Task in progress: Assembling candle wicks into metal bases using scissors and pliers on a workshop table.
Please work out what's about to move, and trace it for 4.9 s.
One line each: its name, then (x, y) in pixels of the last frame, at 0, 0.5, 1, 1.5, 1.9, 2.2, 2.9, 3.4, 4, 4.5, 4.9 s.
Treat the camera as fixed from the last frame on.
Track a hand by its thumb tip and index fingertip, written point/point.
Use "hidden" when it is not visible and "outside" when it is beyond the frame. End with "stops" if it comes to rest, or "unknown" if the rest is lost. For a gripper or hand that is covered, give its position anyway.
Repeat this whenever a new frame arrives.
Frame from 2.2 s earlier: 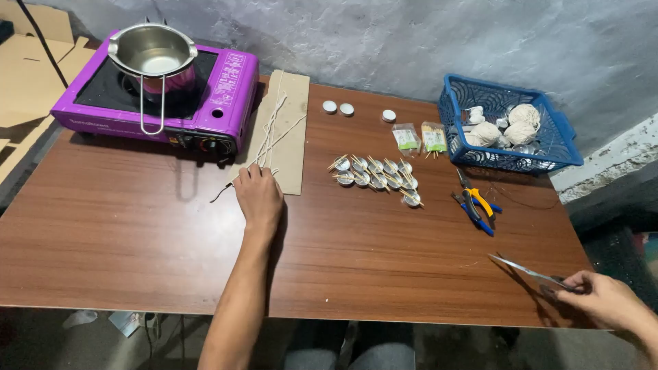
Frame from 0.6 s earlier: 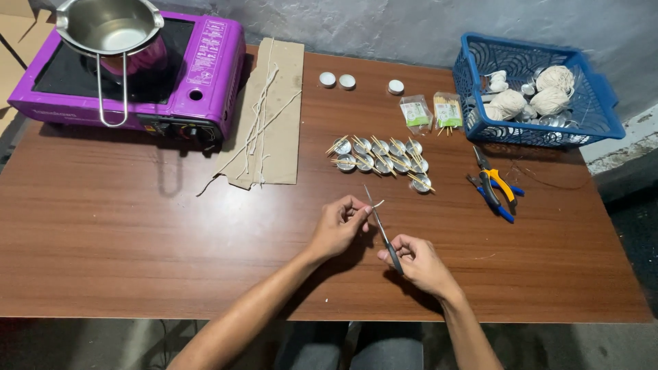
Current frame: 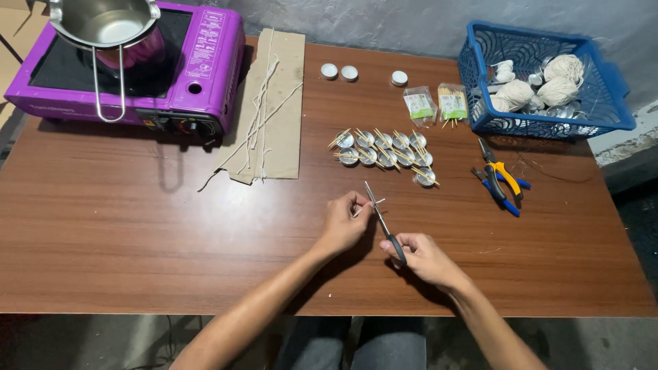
black-handled scissors: (386, 228) (387, 222) (505, 192) (559, 217) (545, 211) (539, 206) stops
left hand: (371, 205)/(369, 208) (373, 204)/(370, 206) (291, 154)/(289, 151) (266, 146)/(261, 141) (288, 156)/(287, 148) (294, 160)/(295, 153) (298, 159)/(300, 152) (297, 159)/(300, 152) (298, 160)/(301, 154) (298, 160)/(301, 153) (316, 168)/(318, 160)
right hand: (383, 245)/(395, 260) (387, 237)/(396, 257) (505, 217)/(518, 218) (548, 231)/(571, 243) (543, 227)/(564, 228) (513, 201)/(522, 196) (405, 169)/(403, 162) (403, 165)/(402, 162) (401, 164)/(401, 161) (403, 165)/(403, 161) (393, 202)/(392, 197)

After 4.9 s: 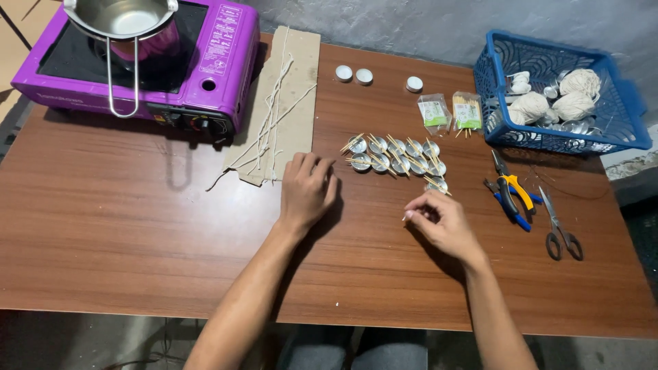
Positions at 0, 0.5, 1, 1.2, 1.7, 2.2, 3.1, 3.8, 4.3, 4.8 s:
pair of wooden toothpicks: hidden hidden hidden hidden hidden hidden (416, 198) (385, 206) (385, 204) (385, 201)
left hand: (329, 174)/(332, 166) (347, 189)/(353, 180) (340, 187)/(347, 177) (338, 187)/(345, 177) (339, 186)/(346, 176) (342, 185)/(347, 176) (364, 195)/(369, 175) (374, 206)/(381, 201) (370, 205)/(372, 204) (373, 204)/(374, 203)
right hand: (406, 213)/(405, 207) (406, 216)/(407, 211) (407, 220)/(407, 214) (408, 221)/(409, 214) (469, 147)/(474, 144) (468, 137)/(470, 139) (429, 206)/(429, 204) (397, 211)/(395, 208) (399, 208)/(394, 202) (407, 218)/(405, 215)

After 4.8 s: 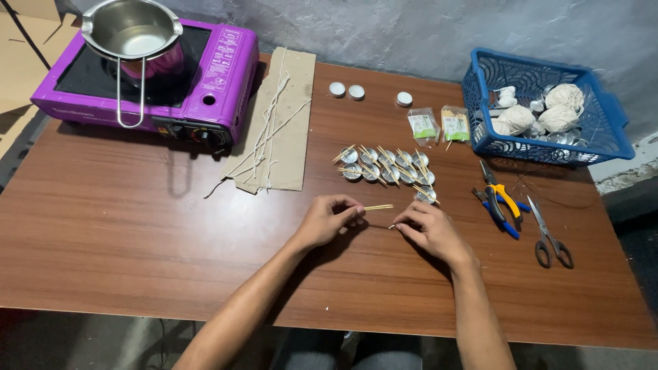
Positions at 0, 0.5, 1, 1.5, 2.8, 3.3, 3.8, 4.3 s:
short white wick piece: (392, 226) (396, 206) (386, 210) (382, 210) (375, 216) stops
pair of wooden toothpicks: (375, 208) (377, 208) (378, 212) (375, 211) (374, 215) (375, 220) stops
left hand: (363, 211)/(365, 210) (364, 209)/(365, 210) (364, 214)/(365, 215) (362, 213)/(364, 216) (371, 220)/(375, 214) (364, 228)/(367, 225) (367, 229)/(368, 230) (367, 231)/(366, 233)
right hand: (397, 225)/(395, 222) (399, 206)/(397, 204) (381, 216)/(379, 210) (389, 220)/(387, 204) (381, 219)/(380, 217) (378, 221)/(377, 220) stops

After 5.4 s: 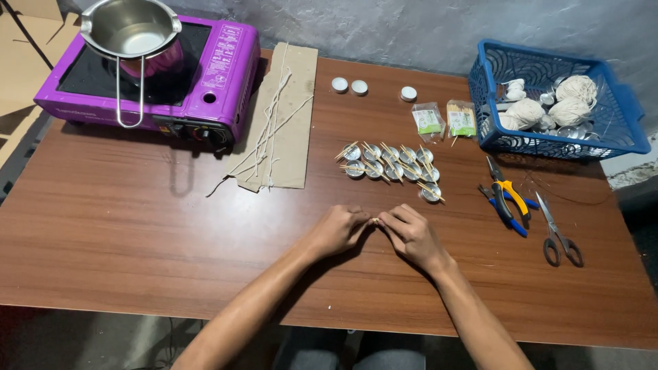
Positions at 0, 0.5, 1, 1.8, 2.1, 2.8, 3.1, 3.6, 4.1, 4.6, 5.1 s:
pair of wooden toothpicks: (374, 221) (376, 218) (376, 218) (376, 219) (376, 219) (377, 220) (380, 218) (382, 220) (382, 221) (382, 219) (386, 214)
right hand: (380, 223)/(378, 223) (381, 219)/(378, 217) (380, 220)/(376, 216) (380, 220)/(377, 218) (381, 219)/(378, 217) (382, 221)/(376, 216) (422, 229)/(418, 222) (471, 268)/(468, 261) (474, 273)/(470, 261) (474, 258)/(472, 256) (416, 220)/(412, 217)

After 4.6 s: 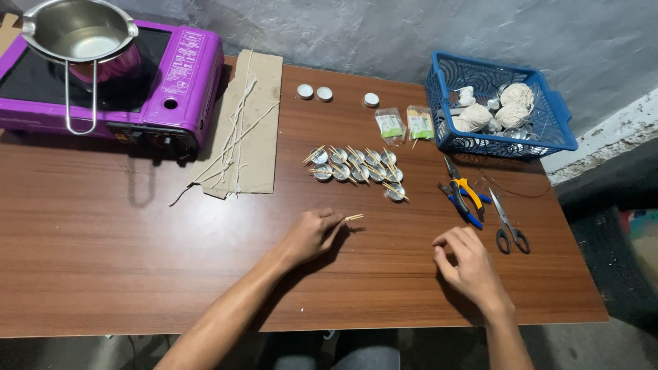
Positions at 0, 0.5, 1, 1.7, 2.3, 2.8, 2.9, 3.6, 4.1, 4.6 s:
short white wick piece: (347, 218) (352, 214) (356, 218) (358, 222) stops
left hand: (345, 224)/(344, 229) (349, 222)/(346, 226) (351, 228)/(348, 231) (350, 229)/(353, 230) (350, 232)/(352, 233) (354, 230)/(355, 235) (354, 227)/(354, 232) (352, 226)/(359, 227) (353, 226)/(358, 229) (345, 234)/(345, 233)
right hand: (438, 250)/(436, 248) (384, 218)/(380, 215) (368, 224)/(362, 215) (365, 224)/(361, 213) (365, 226)/(363, 221) stops

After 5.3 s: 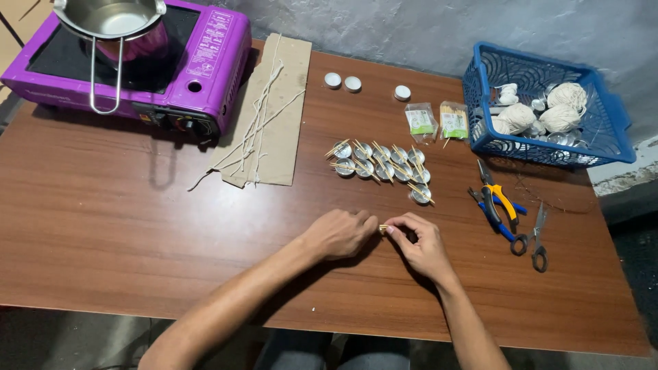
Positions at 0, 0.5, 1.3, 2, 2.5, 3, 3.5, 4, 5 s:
left hand: (364, 233)/(365, 228) (370, 224)/(363, 230) (372, 223)/(363, 238) (374, 226)/(366, 238) (373, 225)/(368, 238) (375, 225)/(367, 238) (377, 226)/(370, 239) (375, 232)/(380, 238) (378, 235)/(370, 245)
right hand: (388, 227)/(384, 225) (387, 228)/(380, 215) (388, 231)/(380, 223) (386, 233)/(380, 229) (384, 232)/(379, 227) (384, 231)/(379, 226) (383, 232)/(381, 226) (383, 240)/(382, 237) (384, 239)/(382, 236)

